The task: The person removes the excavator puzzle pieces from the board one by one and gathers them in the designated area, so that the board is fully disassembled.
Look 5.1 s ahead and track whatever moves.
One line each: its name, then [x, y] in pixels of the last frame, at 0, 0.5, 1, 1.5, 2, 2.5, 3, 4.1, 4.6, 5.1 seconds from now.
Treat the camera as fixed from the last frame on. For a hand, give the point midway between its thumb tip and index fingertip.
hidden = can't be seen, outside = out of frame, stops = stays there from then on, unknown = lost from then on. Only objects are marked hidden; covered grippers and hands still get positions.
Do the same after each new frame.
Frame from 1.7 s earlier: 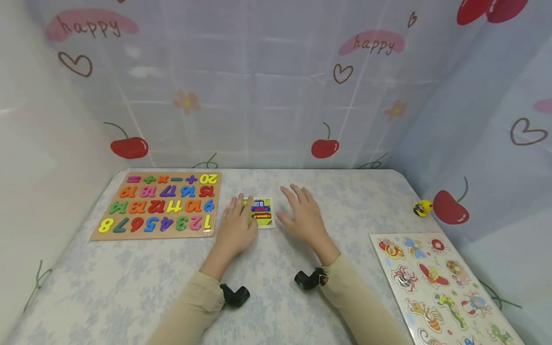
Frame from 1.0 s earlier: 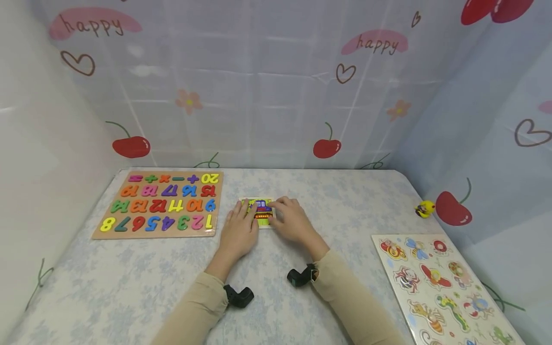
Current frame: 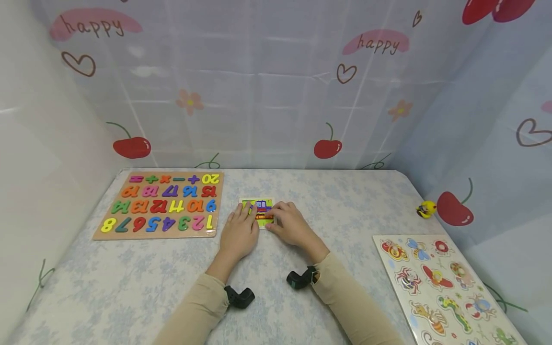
green and red corner puzzle piece: [268, 220] [268, 220] [268, 221] [269, 220] [269, 219] [272, 215] [315, 220] [340, 223] stops
right hand: [267, 221] [268, 219] [268, 220] [269, 220] [270, 219] [273, 213] [317, 218] [340, 221] [325, 214] [278, 212]

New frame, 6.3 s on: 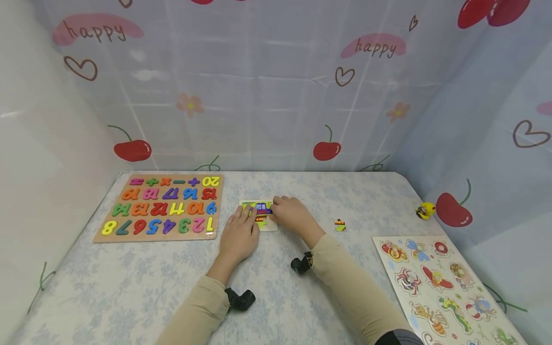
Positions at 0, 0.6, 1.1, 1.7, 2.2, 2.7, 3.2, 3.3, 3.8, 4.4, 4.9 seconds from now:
purple and red edge puzzle piece: [268, 212] [269, 212] [268, 211] [268, 212] [269, 210] [270, 209] [269, 209] [269, 209] [270, 209] [280, 204] [326, 198]
right hand: [274, 215] [274, 216] [273, 215] [272, 214] [270, 208] [271, 209] [270, 209] [270, 208] [271, 210] [283, 205] [327, 198]

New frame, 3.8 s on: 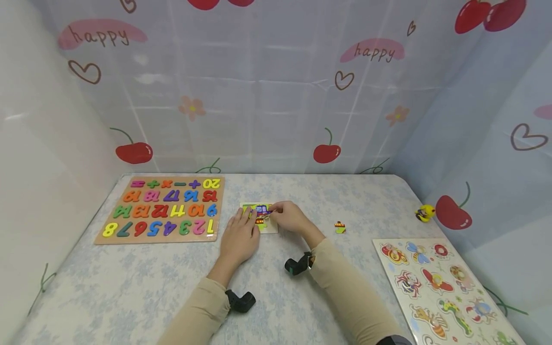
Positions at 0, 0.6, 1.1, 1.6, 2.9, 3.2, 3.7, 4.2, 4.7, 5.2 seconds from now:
purple and red edge puzzle piece: [270, 211] [280, 206] [326, 200] [334, 203] stops
right hand: [272, 212] [283, 207] [327, 200] [337, 203] [330, 196] [298, 199] [271, 209] stops

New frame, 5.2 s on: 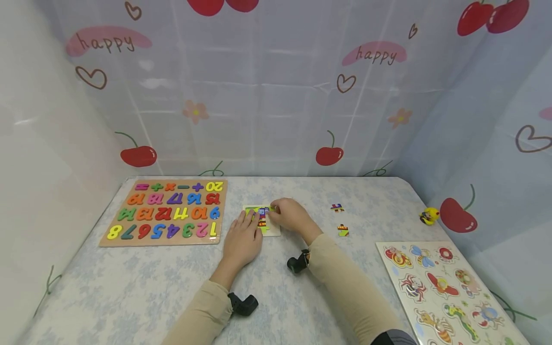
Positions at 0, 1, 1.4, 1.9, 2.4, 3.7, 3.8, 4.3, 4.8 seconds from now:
lime green corner puzzle piece: [273, 210] [273, 212] [277, 206] [322, 188] [330, 190] stops
right hand: [272, 210] [270, 214] [277, 208] [320, 189] [330, 191] [301, 192] [291, 195] [268, 212] [267, 213]

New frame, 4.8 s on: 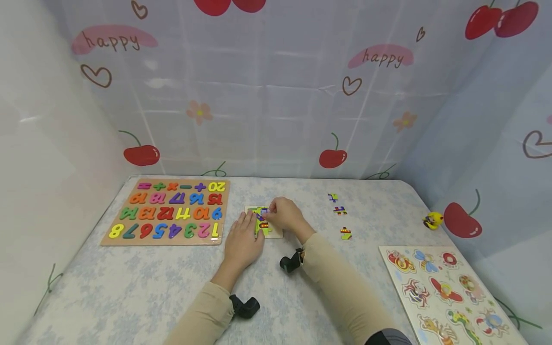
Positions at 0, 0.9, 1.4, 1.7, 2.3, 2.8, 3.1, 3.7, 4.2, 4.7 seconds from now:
green puzzle piece with blue cab window: [263, 211] [268, 205] [300, 193] [314, 194] stops
right hand: [270, 215] [271, 204] [302, 193] [317, 194] [320, 194] [320, 194] [312, 190] [274, 209] [265, 218] [264, 217]

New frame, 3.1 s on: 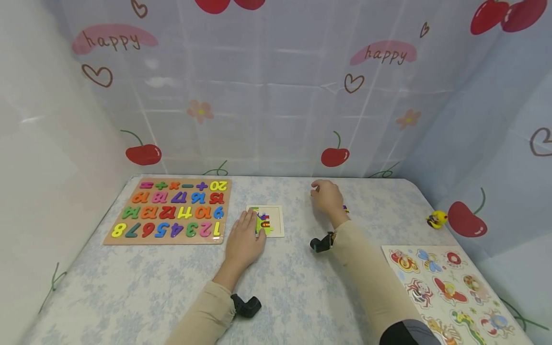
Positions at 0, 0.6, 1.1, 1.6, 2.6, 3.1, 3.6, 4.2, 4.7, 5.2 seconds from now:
purple and red interior puzzle piece: [265, 221] [265, 221] [265, 221] [265, 221] [265, 218] [272, 210] [302, 208] [321, 212] stops
right hand: [314, 189] [275, 209] [267, 217] [266, 217] [267, 214] [273, 205] [303, 204] [322, 208] [322, 207] [314, 206]

